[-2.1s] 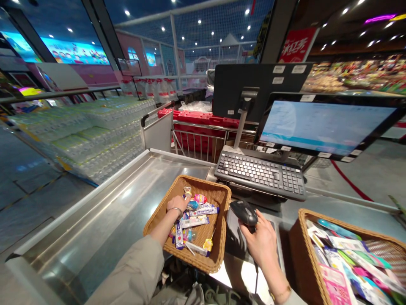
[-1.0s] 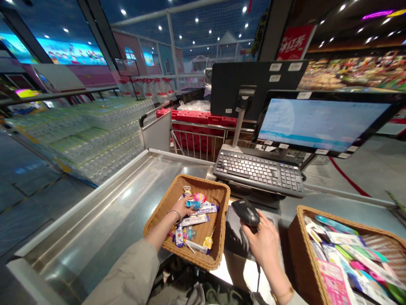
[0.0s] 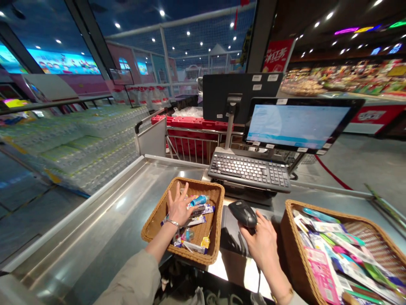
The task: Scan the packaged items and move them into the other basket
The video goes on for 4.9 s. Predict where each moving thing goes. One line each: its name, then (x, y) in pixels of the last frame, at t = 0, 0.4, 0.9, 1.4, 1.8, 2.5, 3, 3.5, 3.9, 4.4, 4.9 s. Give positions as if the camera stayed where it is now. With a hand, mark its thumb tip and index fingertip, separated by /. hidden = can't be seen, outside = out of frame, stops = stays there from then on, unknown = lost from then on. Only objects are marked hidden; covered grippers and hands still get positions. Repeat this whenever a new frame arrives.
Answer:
black barcode scanner: (242, 213) (249, 217) (259, 224) (269, 229) (272, 231) (277, 232) (301, 238) (330, 244) (358, 253) (402, 273) outside
blue candy tube: (198, 201) (211, 198) (232, 198) (245, 198) (248, 199) (252, 199) (265, 201) (277, 205) (293, 212) (313, 221) (332, 231)
left hand: (196, 206)/(197, 196) (208, 204)/(207, 193) (228, 204)/(227, 193) (240, 205)/(240, 194) (245, 205)/(245, 194) (248, 206)/(249, 194) (261, 208)/(262, 196) (277, 213)/(279, 201) (296, 219)/(299, 206) (322, 230)/(322, 215) (345, 241)/(347, 227)
right hand: (243, 225)/(245, 221) (249, 231)/(250, 225) (261, 238)/(260, 231) (271, 244)/(270, 237) (275, 246)/(273, 238) (281, 250)/(277, 240) (299, 250)/(301, 237) (323, 254)/(329, 247) (352, 263)/(361, 259) (394, 281)/(398, 278) outside

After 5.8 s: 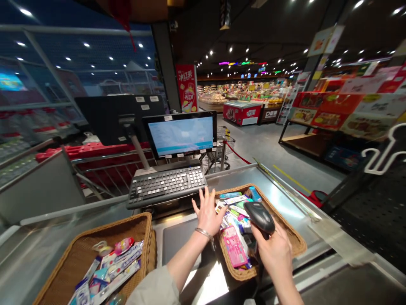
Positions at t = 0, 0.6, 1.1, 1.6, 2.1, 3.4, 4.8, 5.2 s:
black barcode scanner: (259, 217) (204, 219) (172, 228) (161, 233) (164, 231) (159, 235) (162, 241) (165, 243)
small white and yellow candy toy: (103, 248) (103, 248) (103, 248) (103, 248) (103, 248) (101, 261) (115, 252) (134, 242)
left hand: (224, 207)/(215, 190) (175, 228)/(163, 210) (145, 249)/(131, 233) (111, 257)/(96, 251) (105, 250)/(95, 250) (90, 269)/(92, 264) (107, 265)/(103, 253) (127, 256)/(120, 243)
right hand: (251, 225)/(258, 217) (199, 230)/(206, 218) (167, 241)/(176, 233) (156, 246)/(165, 239) (158, 243)/(168, 234) (154, 248)/(163, 238) (159, 257)/(166, 248) (164, 260)/(168, 249)

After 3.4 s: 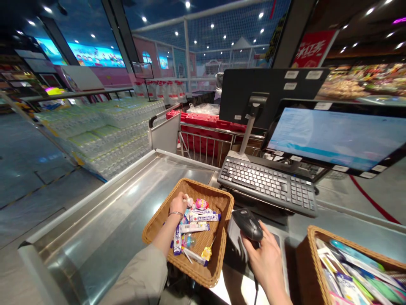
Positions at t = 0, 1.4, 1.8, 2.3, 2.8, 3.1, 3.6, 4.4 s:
black barcode scanner: (247, 225) (255, 236) (260, 242) (276, 259) (294, 271) (301, 272) (324, 284) outside
small white and yellow candy toy: (188, 201) (205, 207) (223, 212) (247, 217) (266, 223) (275, 224) (292, 230) (357, 269)
left hand: (185, 202)/(186, 199) (202, 213)/(202, 203) (220, 221)/(218, 207) (243, 228)/(243, 212) (264, 232)/(264, 216) (273, 234)/(272, 217) (289, 239)/(291, 222) (357, 284)/(355, 261)
right hand: (244, 235)/(248, 229) (253, 250)/(256, 245) (258, 258)/(261, 250) (277, 278)/(277, 267) (295, 293)/(295, 283) (304, 297)/(304, 282) outside/(329, 292) outside

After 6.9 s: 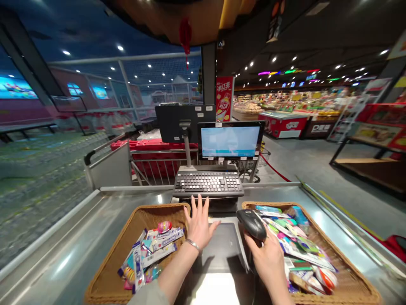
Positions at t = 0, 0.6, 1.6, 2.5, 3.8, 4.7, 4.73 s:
black barcode scanner: (258, 229) (216, 224) (216, 224) (217, 223) (222, 234) stops
pink and white candy egg: (164, 226) hidden hidden (164, 227) (181, 241) (178, 235) (177, 235)
left hand: (215, 220)/(208, 199) (179, 234)/(169, 216) (167, 234)/(168, 223) (164, 232)/(163, 224) (161, 241)/(163, 227) (183, 245)/(186, 233) (183, 244)/(186, 233)

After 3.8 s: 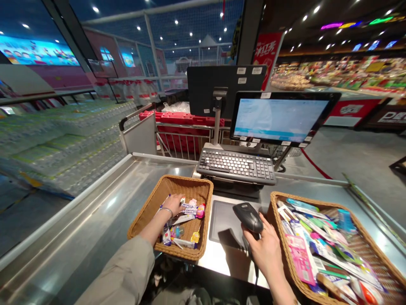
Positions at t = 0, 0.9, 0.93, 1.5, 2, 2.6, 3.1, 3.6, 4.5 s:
black barcode scanner: (248, 218) (250, 217) (250, 217) (246, 218) (246, 219) (271, 238) (275, 243) (279, 243) (292, 239)
pink and white candy egg: (201, 211) (198, 206) (198, 206) (197, 203) (209, 202) (220, 214) (223, 213) (224, 211) (231, 208)
left hand: (183, 207)/(186, 196) (202, 215)/(205, 205) (202, 214)/(205, 205) (197, 211)/(200, 194) (210, 209)/(206, 191) (220, 221)/(221, 208) (222, 219)/(224, 208) (223, 214)/(227, 204) (235, 221)/(230, 197)
right hand: (246, 227)/(248, 221) (247, 227)/(250, 222) (246, 227)/(250, 222) (245, 228)/(247, 222) (245, 231)/(245, 224) (272, 253)/(267, 223) (275, 258)/(269, 226) (278, 259)/(273, 227) (287, 253)/(288, 223)

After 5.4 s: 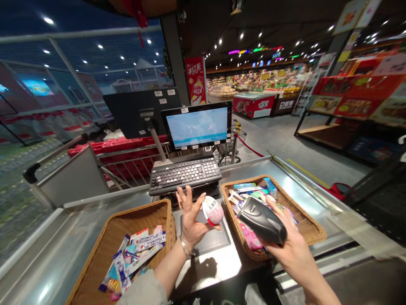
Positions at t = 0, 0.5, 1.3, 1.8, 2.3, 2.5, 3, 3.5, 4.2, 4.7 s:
black barcode scanner: (262, 220) (288, 220) (317, 220) (308, 213) (269, 197) (245, 195) (200, 207) (181, 218) (184, 216) (190, 214)
pink and white candy egg: (213, 211) (231, 209) (249, 218) (258, 244) (258, 244) (258, 244) hidden hidden hidden hidden
left hand: (222, 223)/(203, 195) (240, 224)/(225, 192) (256, 228)/(251, 203) (252, 215)/(245, 191) (218, 205)/(207, 185) (194, 210)/(180, 191) (156, 239)/(143, 222) (126, 252)/(115, 237) (136, 277)/(133, 260) (149, 251)/(155, 253)
right hand: (258, 233)/(256, 211) (281, 231)/(285, 209) (306, 225)/(313, 216) (296, 220)/(299, 217) (260, 204)/(265, 204) (238, 203)/(243, 202) (194, 219)/(202, 215) (175, 229)/(182, 223) (178, 226)/(186, 222) (183, 224)/(192, 219)

